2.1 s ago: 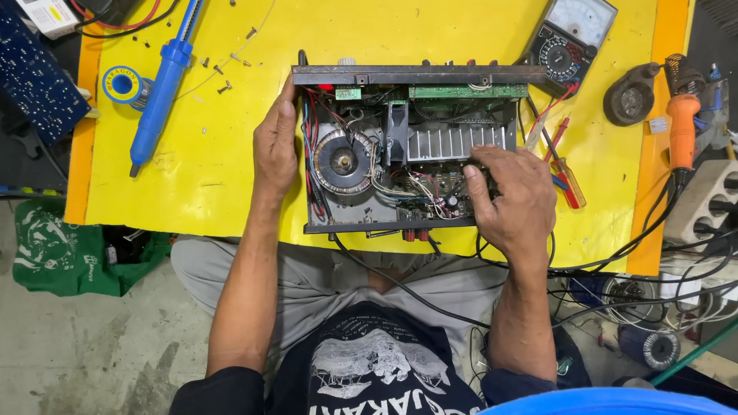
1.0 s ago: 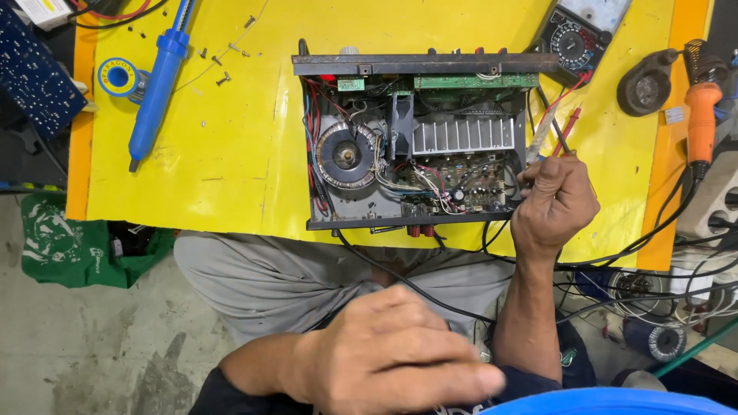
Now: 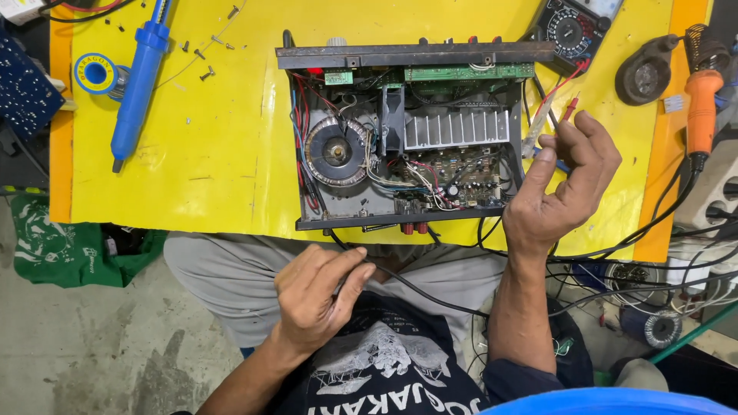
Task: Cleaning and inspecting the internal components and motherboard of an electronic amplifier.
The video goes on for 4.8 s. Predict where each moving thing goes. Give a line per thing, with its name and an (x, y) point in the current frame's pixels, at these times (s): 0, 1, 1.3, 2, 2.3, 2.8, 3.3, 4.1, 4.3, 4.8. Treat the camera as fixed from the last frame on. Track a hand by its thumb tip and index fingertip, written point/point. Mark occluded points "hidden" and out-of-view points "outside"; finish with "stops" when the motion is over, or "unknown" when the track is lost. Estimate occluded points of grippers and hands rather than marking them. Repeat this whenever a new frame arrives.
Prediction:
left hand: (375, 265)/(362, 255) (361, 235)/(364, 223) (363, 234)/(366, 224) stops
right hand: (554, 149)/(561, 129) (507, 160)/(489, 142) (507, 175)/(491, 151) (474, 195)/(460, 170) (474, 193)/(457, 178) (472, 192)/(456, 181) (473, 194)/(455, 177) (470, 194)/(452, 186) (469, 193)/(451, 185) (452, 172)/(452, 141)

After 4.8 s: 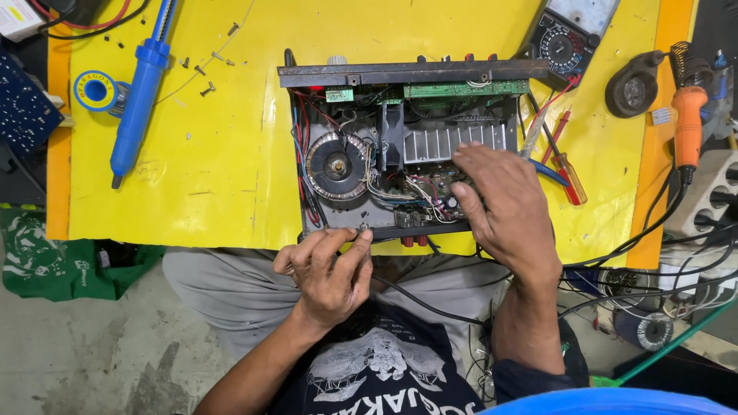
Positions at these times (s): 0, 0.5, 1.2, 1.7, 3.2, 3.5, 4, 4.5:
right hand: (453, 187)/(452, 156) (444, 187)/(442, 159) (442, 186)/(440, 158) (443, 187)/(440, 156) (468, 211)/(476, 186) (460, 210)/(465, 185) (472, 200)/(469, 184) (475, 198)/(467, 189)

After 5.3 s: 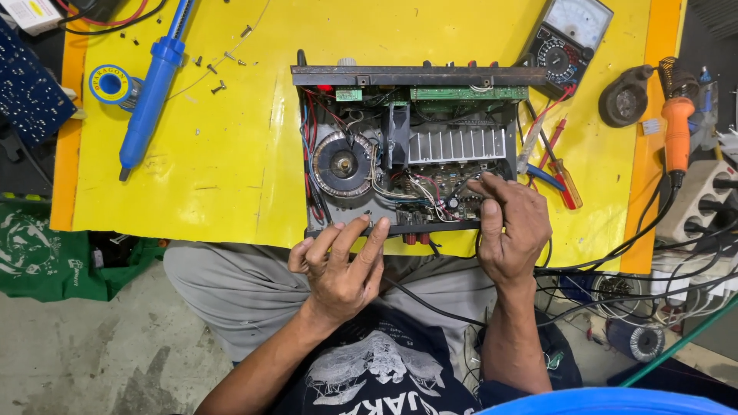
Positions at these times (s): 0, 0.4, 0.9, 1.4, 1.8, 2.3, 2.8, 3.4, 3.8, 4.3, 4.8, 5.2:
clear-handled screwdriver: (530, 141) (530, 141) (530, 141) (530, 141) (530, 141) (530, 141) (530, 141) (530, 141) (530, 141) (530, 141) (538, 147) (567, 140)
left hand: (377, 247)/(389, 226) (376, 246)/(390, 226) (374, 244)/(390, 225) (373, 245)/(390, 225) (371, 244)/(389, 225) (372, 244)/(390, 225) (372, 244)/(389, 225) (372, 244)/(391, 225) (370, 245)/(390, 226) (364, 254)/(367, 234) (307, 253)/(281, 202) (322, 255)/(296, 200)
right hand: (492, 204)/(480, 181) (476, 209)/(454, 191) (457, 188)/(456, 161) (455, 194)/(454, 160) (473, 142)/(497, 95) (470, 145)/(493, 100) (470, 146)/(493, 100) (470, 145)/(492, 99) (465, 213)/(476, 166) (522, 231)/(519, 198) (541, 157)/(532, 148) (567, 163)/(565, 151)

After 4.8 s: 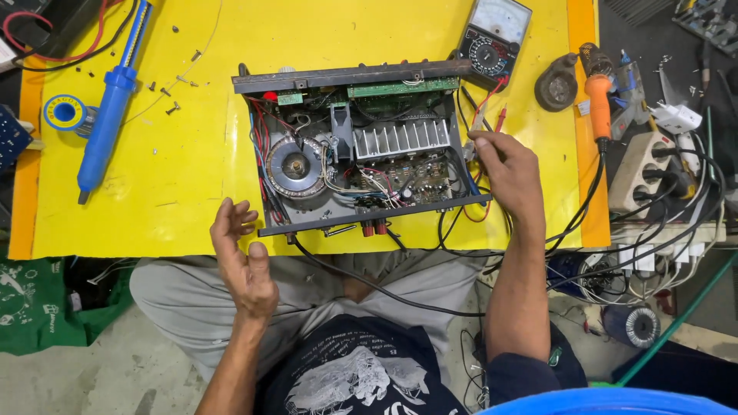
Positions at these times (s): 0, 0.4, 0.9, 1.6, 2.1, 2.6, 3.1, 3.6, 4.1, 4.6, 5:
blue-handled cutting pliers: (477, 168) (477, 168) (477, 140) stops
clear-handled screwdriver: (475, 130) (502, 122) (501, 123) (516, 127) stops
black power plug with cord: (662, 151) (662, 151) (662, 151) (662, 151) (662, 151) (662, 151) (663, 151) (674, 151) (504, 275) (514, 255) hidden
left hand: (257, 246)/(230, 202) (275, 249)/(248, 201) (278, 248)/(252, 201) (270, 236)/(244, 192) (272, 236)/(252, 191) (272, 235)/(253, 194) (271, 238)/(255, 193) (271, 238)/(256, 192) (268, 238)/(250, 194) (269, 243)/(248, 211) (315, 277)/(300, 261)
right hand: (480, 139)/(471, 132) (507, 143)/(503, 132) (485, 148)/(497, 142) (475, 146)/(466, 140) (508, 171)/(502, 156) (682, 147)/(717, 155) (670, 138)/(672, 155) (694, 148)/(692, 150) (532, 296)/(532, 286) (511, 132)/(502, 125) (450, 55)/(459, 53)

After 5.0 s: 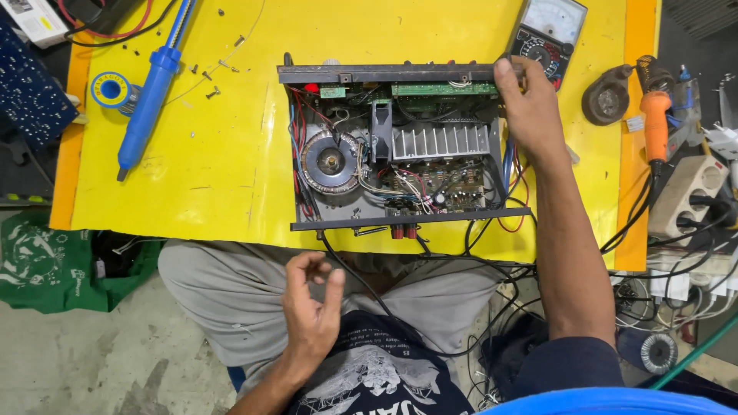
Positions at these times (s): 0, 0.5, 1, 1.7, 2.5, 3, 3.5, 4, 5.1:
open black amplifier: (395, 146) (398, 146) (406, 160) (395, 150) (363, 140) (339, 133) (335, 134) (378, 136) (386, 123)
left hand: (338, 276)/(324, 258) (324, 239)/(332, 233) (298, 212)/(306, 219) (276, 109)/(276, 127) (302, 26)/(305, 55) (305, 7)/(310, 45) (319, 55)/(319, 22) (312, 97)/(273, 56) (329, 138)/(317, 91)
right hand: (501, 61)/(508, 58) (493, 51)/(476, 77) (518, 87)/(512, 100) (515, 192)/(511, 180) (434, 265)/(437, 239) (367, 272)/(385, 241) (359, 277)/(378, 243) (484, 228)/(478, 205) (361, 270)/(370, 223)

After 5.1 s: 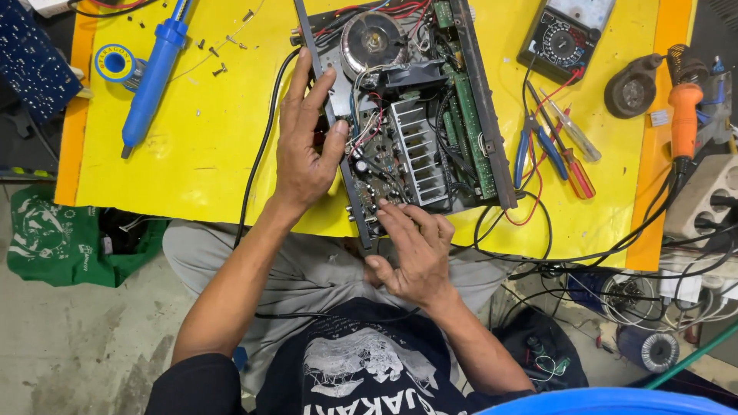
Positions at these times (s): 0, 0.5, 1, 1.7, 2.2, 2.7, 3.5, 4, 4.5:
left hand: (343, 123)/(332, 73) (339, 125)/(333, 78) (339, 127)/(333, 79) (340, 129)/(331, 80) (338, 129)/(331, 81) (341, 129)/(333, 79) (387, 113)/(381, 94) (393, 117)/(392, 106) (396, 118)/(389, 108)
right hand: (371, 260)/(380, 213) (351, 257)/(377, 206) (344, 251)/(378, 198) (354, 252)/(385, 205) (369, 249)/(360, 190) (385, 198)/(360, 189) (374, 196)/(368, 198) (374, 196)/(380, 213) (376, 199)/(381, 213)

